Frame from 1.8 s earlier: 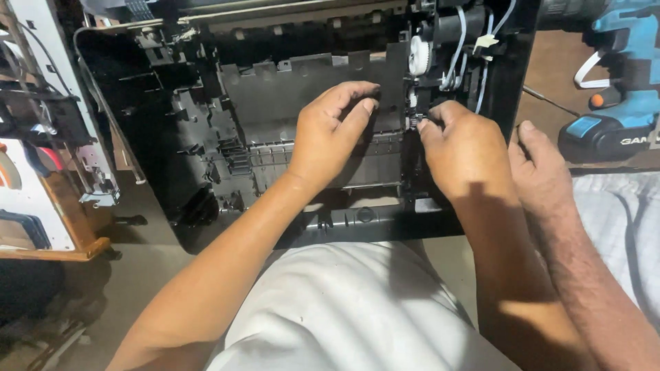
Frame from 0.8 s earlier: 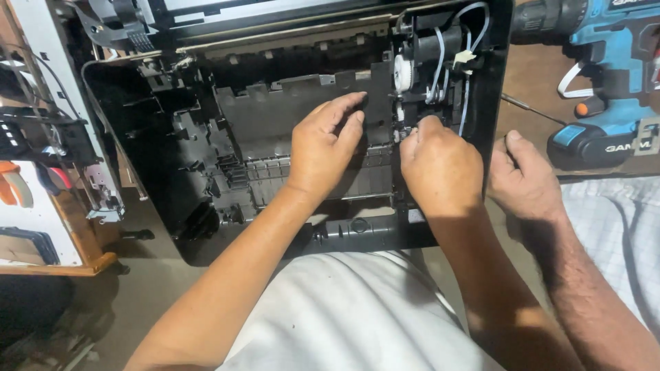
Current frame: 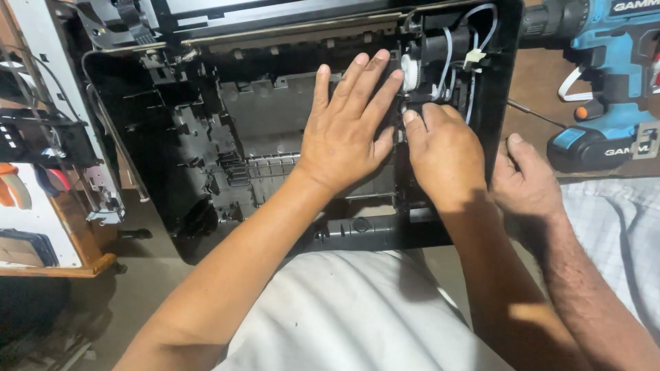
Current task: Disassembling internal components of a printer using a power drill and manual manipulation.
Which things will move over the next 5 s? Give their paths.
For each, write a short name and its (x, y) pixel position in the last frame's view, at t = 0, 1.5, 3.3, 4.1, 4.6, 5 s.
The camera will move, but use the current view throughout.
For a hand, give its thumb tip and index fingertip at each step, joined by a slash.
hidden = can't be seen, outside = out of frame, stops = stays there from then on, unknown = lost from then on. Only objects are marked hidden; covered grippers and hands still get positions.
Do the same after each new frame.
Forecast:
black motor assembly with white gears and tubes: (431, 93) (476, 78) stops
orange-handled needle-nose pliers: (12, 185) hidden (11, 139) (507, 175) (512, 146) (521, 153)
left hand: (394, 125)/(398, 75) (395, 101)/(393, 56) (22, 163)/outside (431, 125)/(430, 95) (426, 21)/outside outside
right hand: (407, 118)/(422, 128) (499, 112)/(516, 95) unknown

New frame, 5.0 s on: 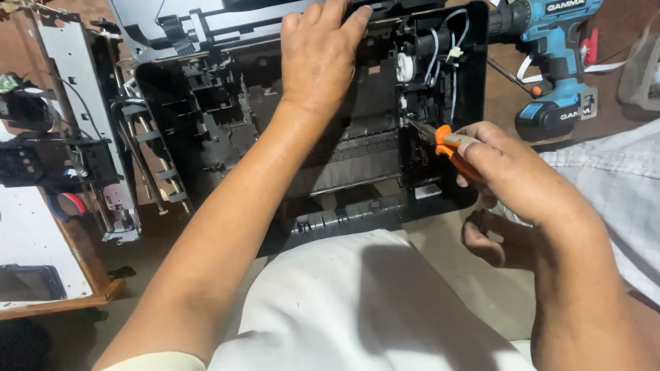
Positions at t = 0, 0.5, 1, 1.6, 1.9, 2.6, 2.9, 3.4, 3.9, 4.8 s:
black motor assembly with white gears and tubes: (421, 91) (421, 91) (421, 91) (426, 88) (425, 85) (435, 76) (436, 77) (445, 75) (477, 84) (457, 129)
orange-handled needle-nose pliers: (444, 140) (436, 137) (413, 136) (402, 120) (371, 166) (347, 167) stops
left hand: (343, 33)/(365, 9) (329, 31)/outside (341, 33)/(363, 14) (356, 24)/(358, 19) (343, 32)/(362, 9) (342, 39)/(367, 7) (341, 38)/(365, 8) (340, 36)/(362, 14) (353, 29)/(362, 7) (445, 133)/(430, 123)
right hand: (465, 147)/(448, 150) (451, 150)/(435, 146) (416, 146)/(424, 147) (398, 145)/(417, 122) (382, 201)/(383, 158) (415, 109)/(438, 114) (425, 109)/(444, 116) (434, 103)/(447, 112) (485, 110)/(483, 117) (440, 159)/(443, 171)

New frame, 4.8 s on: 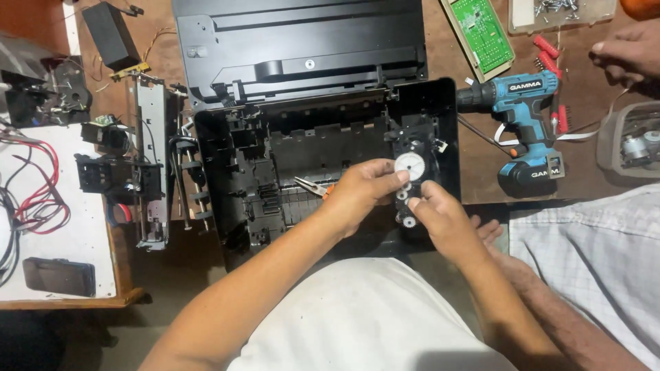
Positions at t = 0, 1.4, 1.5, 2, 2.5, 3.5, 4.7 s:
black motor assembly with white gears and tubes: (412, 170) (413, 183) (415, 185) (416, 188) (407, 173) (392, 175) (400, 170)
left hand: (408, 174)/(406, 169) (406, 175)/(404, 180) (405, 176)/(404, 180) (407, 180)/(406, 182) (403, 182)/(391, 167) (374, 182)/(390, 172) (393, 195)/(386, 160)
right hand: (414, 199)/(418, 210) (411, 208)/(425, 194) (419, 204)/(426, 191) (432, 175)/(427, 177) (407, 194)/(405, 178) (408, 178)/(409, 161) (413, 175)/(409, 165)

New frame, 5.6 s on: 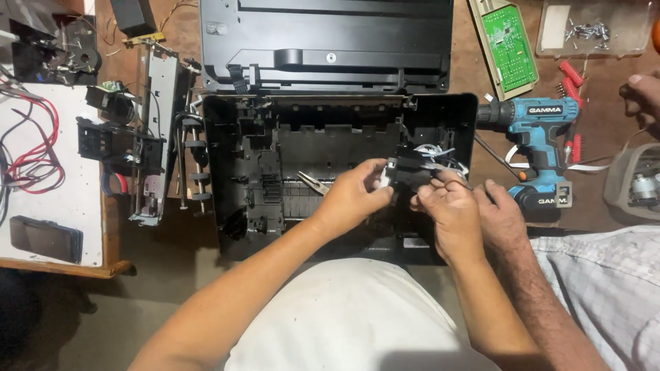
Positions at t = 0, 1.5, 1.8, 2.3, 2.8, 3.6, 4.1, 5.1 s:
left hand: (395, 194)/(389, 164) (383, 192)/(393, 174) (394, 200)/(396, 175) (395, 189)/(394, 182) (391, 195)/(384, 158) (401, 206)/(394, 163) (400, 207)/(395, 163) (400, 193)/(394, 167)
right hand: (422, 188)/(435, 177) (428, 180)/(426, 169) (455, 188)/(446, 181) (435, 182)/(435, 180) (429, 187)/(429, 187) (434, 193)/(437, 194) (429, 191)/(433, 188) (466, 195)/(471, 197)

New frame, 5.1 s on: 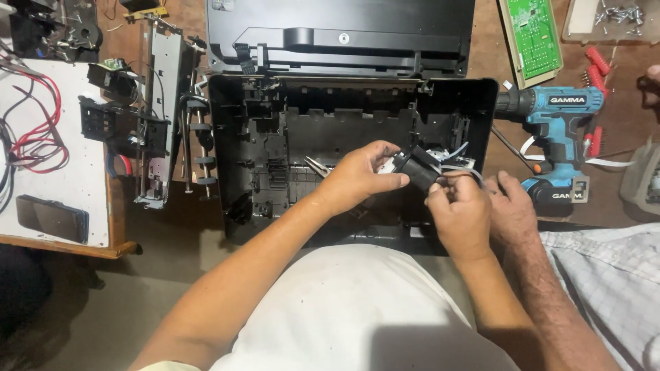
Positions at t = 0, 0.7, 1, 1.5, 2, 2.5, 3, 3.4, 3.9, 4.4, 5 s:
black motor assembly with white gears and tubes: (415, 169) (403, 171) (409, 167) (414, 170) (416, 172) (404, 166) (403, 162) (407, 162) stops
blue Gamma cordless drill: (558, 136) (558, 136) (558, 136) (558, 136) (558, 136) (558, 132) (611, 125) (558, 234) (463, 233) (458, 230) (457, 232)
left hand: (409, 182)/(402, 155) (399, 165)/(395, 163) (406, 179)/(398, 149) (400, 193)/(402, 148) (400, 199)/(401, 153) (398, 191)/(381, 147) (402, 191)/(379, 151) (404, 190)/(379, 164) (400, 184)/(384, 160) (397, 177)/(385, 158) (386, 167)/(386, 158)
right hand: (475, 185)/(480, 187) (446, 186)/(452, 179) (437, 172)/(438, 168) (434, 188)/(464, 166) (422, 187)/(446, 152) (546, 147)/(584, 142) (578, 150)/(616, 137) (526, 236)/(552, 188) (441, 242)/(485, 181) (437, 239)/(478, 179) (435, 240)/(460, 190)

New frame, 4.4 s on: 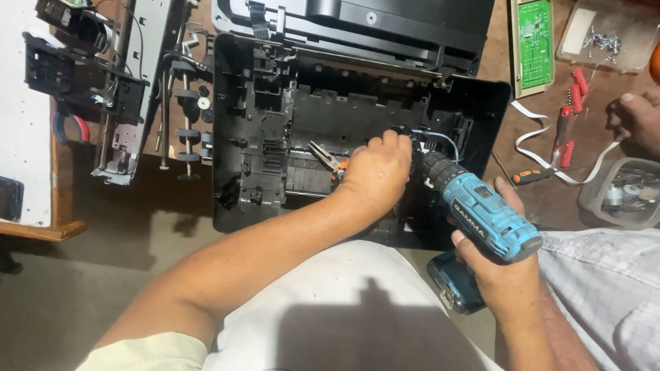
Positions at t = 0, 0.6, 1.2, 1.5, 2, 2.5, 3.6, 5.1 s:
black motor assembly with white gears and tubes: (418, 153) (419, 152) (421, 152) (424, 154) (423, 158) (425, 156) (434, 153) (423, 166)
blue Gamma cordless drill: (481, 229) (479, 231) (485, 231) (499, 239) (601, 140) (549, 130) (556, 136) (556, 136)
left hand: (402, 172)/(396, 152) (395, 161)/(397, 152) (397, 164)/(398, 150) (392, 165)/(397, 152) (419, 179)/(398, 154) (420, 184)/(404, 139) (402, 186)/(423, 141) (403, 192)/(414, 132)
right hand: (457, 237)/(499, 181) (454, 238)/(482, 190) (459, 239)/(497, 184) (476, 242)/(496, 196) (585, 134)/(583, 93) (544, 124)/(553, 136) (436, 165)/(441, 159) (424, 186)/(435, 130)

